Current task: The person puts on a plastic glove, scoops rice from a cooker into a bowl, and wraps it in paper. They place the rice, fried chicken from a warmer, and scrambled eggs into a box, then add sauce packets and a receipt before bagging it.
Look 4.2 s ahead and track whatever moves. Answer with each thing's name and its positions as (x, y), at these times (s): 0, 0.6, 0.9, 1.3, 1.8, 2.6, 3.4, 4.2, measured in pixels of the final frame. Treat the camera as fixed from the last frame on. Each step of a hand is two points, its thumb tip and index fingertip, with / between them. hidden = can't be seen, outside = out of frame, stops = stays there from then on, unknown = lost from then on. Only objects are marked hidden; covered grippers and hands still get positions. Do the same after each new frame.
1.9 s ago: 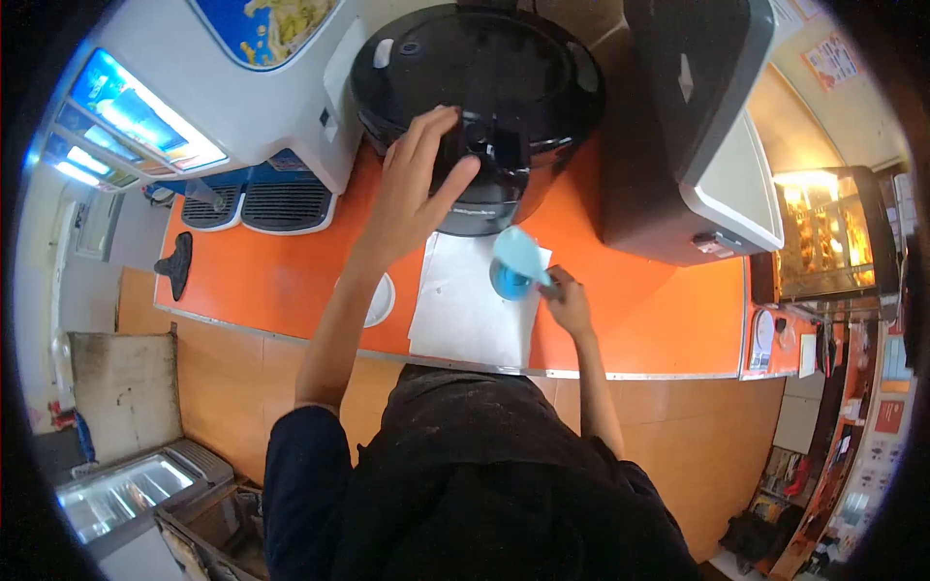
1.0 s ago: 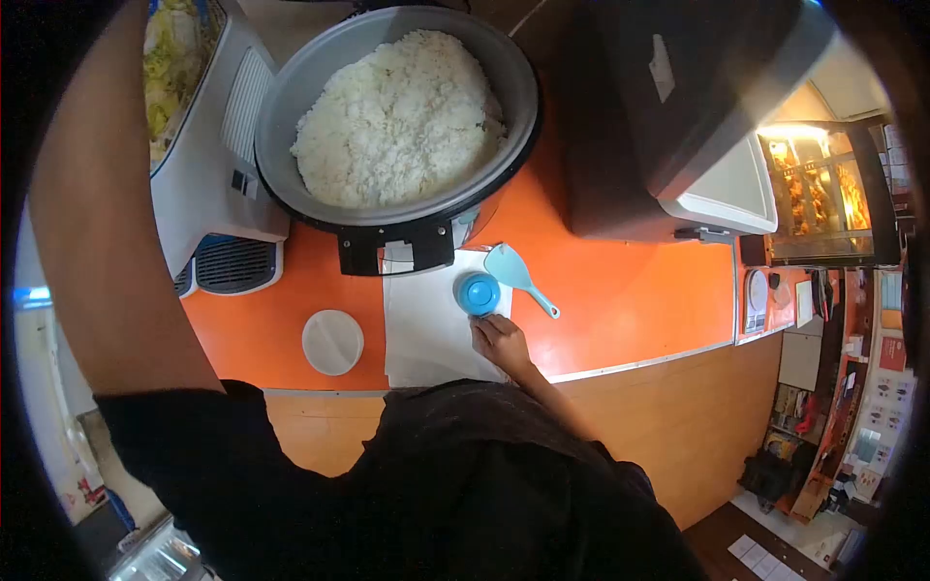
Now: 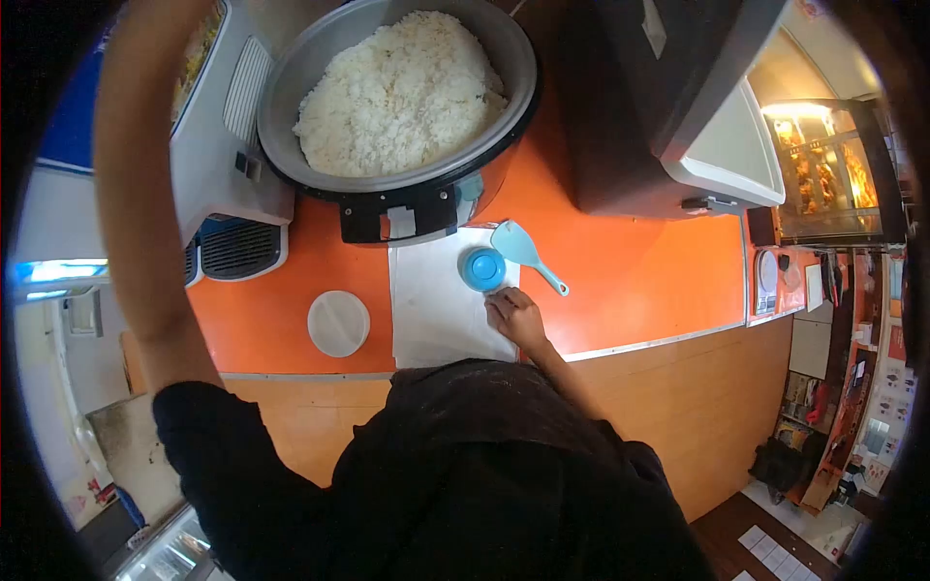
light blue rice paddle: (525, 254) (525, 254) (525, 254) (525, 254) (547, 223) (371, 101) (366, 115) (403, 101)
small blue bowl: (484, 269) (488, 269) (473, 268) (462, 282) (418, 284) (339, 268) (314, 254) (250, 169)
left hand: outside (476, 291)/(492, 258) (474, 295)/(482, 255) (470, 304)/(464, 262) (428, 295)/(398, 263) (300, 286)/(301, 261) (274, 276)/(269, 249) (206, 187)/(191, 160)
right hand: (493, 305)/(491, 299) (584, 281)/(585, 276) (495, 318)/(487, 308) (600, 314)/(608, 309) (559, 246)/(561, 246) (388, 94)/(384, 85) (375, 114)/(389, 104) (395, 79)/(407, 93)

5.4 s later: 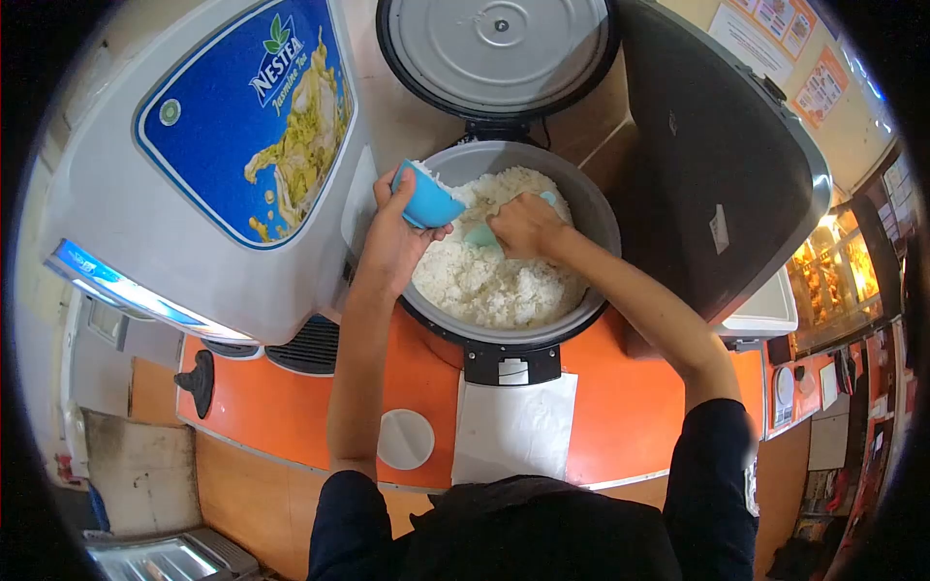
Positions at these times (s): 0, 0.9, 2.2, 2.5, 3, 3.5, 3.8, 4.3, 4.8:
light blue rice paddle: (485, 232) (522, 249) (546, 222) (518, 204) (478, 249) (492, 234) (542, 217) (513, 263) (522, 264)
small blue bowl: (427, 198) (399, 243) (477, 242) (473, 233) (459, 249) (464, 235) (444, 233) (408, 239) (554, 440)
left hand: (405, 168)/(409, 165) (373, 221)/(376, 208) (484, 263)/(447, 199) (491, 276)/(443, 198) (489, 291)/(442, 213) (488, 272)/(437, 209) (473, 271)/(405, 204) (426, 275)/(382, 211) (565, 482)/(522, 428)
right hand: (508, 239)/(507, 229) (529, 235)/(531, 238) (579, 232)/(588, 210) (549, 231)/(550, 221) (512, 275)/(515, 270) (530, 252)/(532, 253) (567, 227)/(569, 230) (535, 257)/(532, 243) (589, 410)/(539, 430)

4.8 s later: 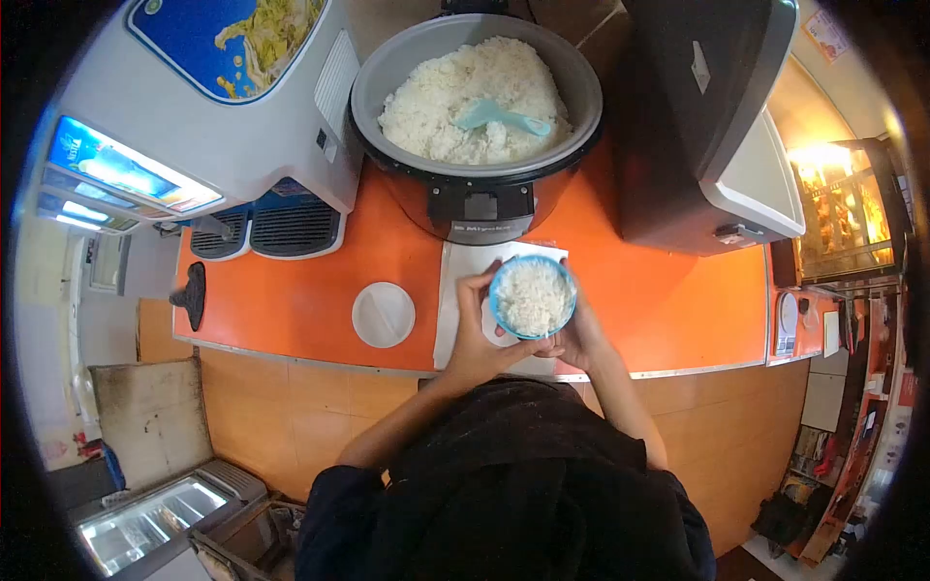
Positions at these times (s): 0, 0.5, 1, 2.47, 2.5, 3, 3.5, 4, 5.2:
small blue bowl: (532, 296) (495, 304) (505, 303) (594, 310) stops
white paper wrapper for rice portion: (468, 276) (468, 276) (468, 276) (502, 313) (502, 311) (505, 315) (508, 305) (522, 304) (514, 309)
left hand: (544, 346)/(494, 277) (483, 376)/(488, 358) (482, 381)/(485, 371) (447, 290)/(442, 306) (445, 289)/(440, 307) (451, 337)/(455, 355) (462, 272)/(467, 268) (495, 286)/(503, 276) (470, 312)/(475, 302)
right hand: (570, 260)/(515, 285) (479, 318)/(489, 287) (493, 317)/(507, 284) (546, 289)/(546, 296) (547, 288)/(547, 296) (497, 331)/(492, 302) (500, 331)/(495, 302) (508, 334)/(499, 308) (527, 307)/(525, 293)

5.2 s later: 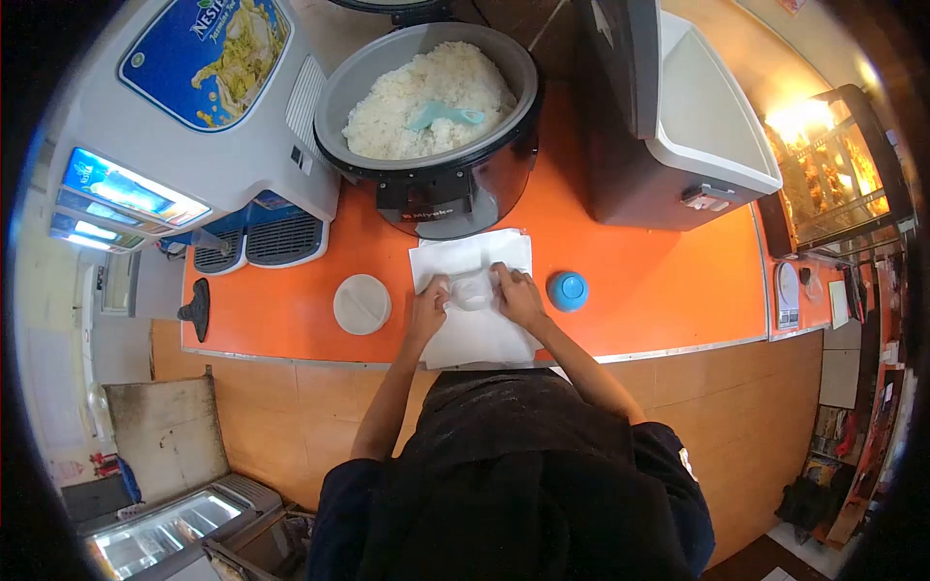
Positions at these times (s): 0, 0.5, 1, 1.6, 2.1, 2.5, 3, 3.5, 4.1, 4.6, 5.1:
rice cooker lid: (385, 4) (385, 4) (385, 4) (385, 4) (385, 4) (385, 4) (385, 4) (385, 4) (385, 4) (385, 4) outside
light blue rice paddle: (442, 113) (442, 113) (442, 113) (442, 113) (442, 113) (434, 113) (434, 58) (498, 93) (494, 93) (464, 293) (462, 303)
small blue bowl: (567, 290) (567, 290) (567, 290) (567, 290) (523, 280) (497, 289) stops
white paper wrapper for rice portion: (471, 289) (470, 291) (484, 290) (467, 293) (447, 312) (449, 322) (447, 320) (449, 320) (447, 319) (414, 342) (401, 364)
left hand: (445, 303)/(448, 292) (451, 298)/(448, 289) (468, 284)/(460, 271) (458, 270)/(462, 270) (465, 313)/(441, 302) (464, 329)/(447, 317) (461, 325)/(443, 315) (463, 325)/(446, 313) (463, 322)/(445, 313) (433, 340)/(417, 335) (417, 354)/(406, 355)
right hand: (500, 295)/(498, 280) (493, 304)/(493, 290) (493, 310)/(499, 285) (484, 306)/(476, 280) (506, 293)/(520, 256) (460, 101)/(473, 84) (456, 65)/(460, 60) (540, 124)/(544, 124) (541, 123)/(547, 125) (490, 312)/(491, 296) unknown

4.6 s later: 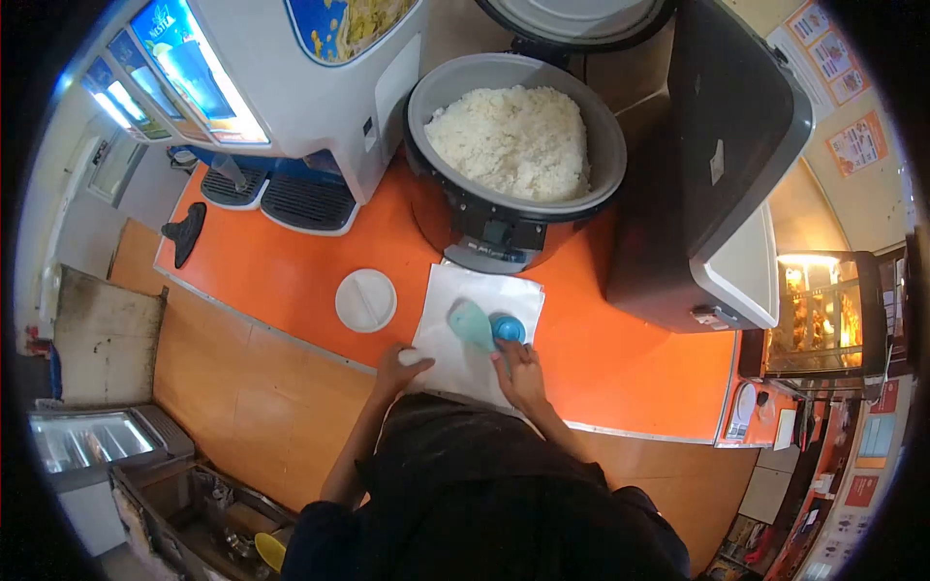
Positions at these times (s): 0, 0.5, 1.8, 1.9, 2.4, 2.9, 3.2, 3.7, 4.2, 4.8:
rice cooker lid: (574, 17) outside hidden hidden hidden hidden hidden hidden hidden (527, 135)
white paper wrapper for rice portion: (410, 357) (392, 375) (398, 552) outside outside outside outside outside outside outside
round white divided plastic tray: (366, 301) (366, 301) (350, 567) outside outside hidden hidden hidden hidden hidden
left hand: (431, 362)/(413, 351) (413, 371)/(398, 368) (368, 560)/(377, 551) outside outside outside outside outside outside outside
right hand: (500, 356)/(505, 341) outside (344, 537)/(312, 541) outside outside unknown

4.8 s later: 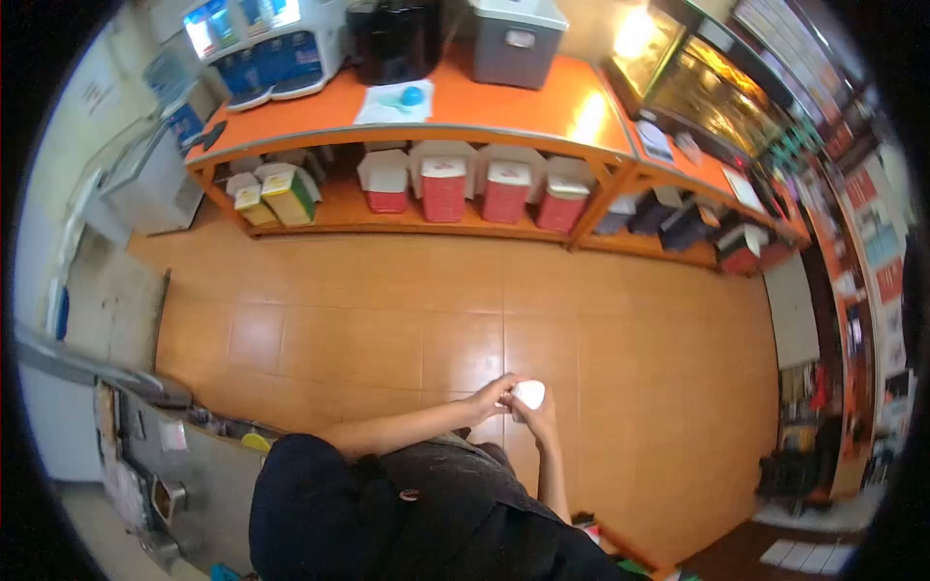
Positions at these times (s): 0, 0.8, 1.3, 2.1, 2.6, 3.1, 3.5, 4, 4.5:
white paper wrapper for rice portion: (529, 394) (457, 106) (455, 106) (455, 106) (455, 106) (459, 99) (611, 81) (637, 138) (680, 142)
red and white takeout box: (385, 182) (385, 182) hidden hidden (358, 159) (415, 118) (558, 117) (660, 142) (693, 139)
left hand: (518, 376)/(528, 382) (399, 221)/(409, 221) (365, 214)/(368, 216) (353, 194)/(359, 197) (346, 198)/(356, 204) (389, 121)/(403, 132) (527, 100)/(543, 117) (637, 131)/(646, 146) (675, 141)/(675, 150)
right hand: (510, 395)/(531, 381) (445, 106)/(465, 94) (375, 181)/(377, 181) (378, 177)/(379, 180) (347, 159)/(352, 162) (454, 88)/(463, 94) (621, 71)/(617, 72) (637, 135)/(648, 138) (712, 141)/(711, 146)

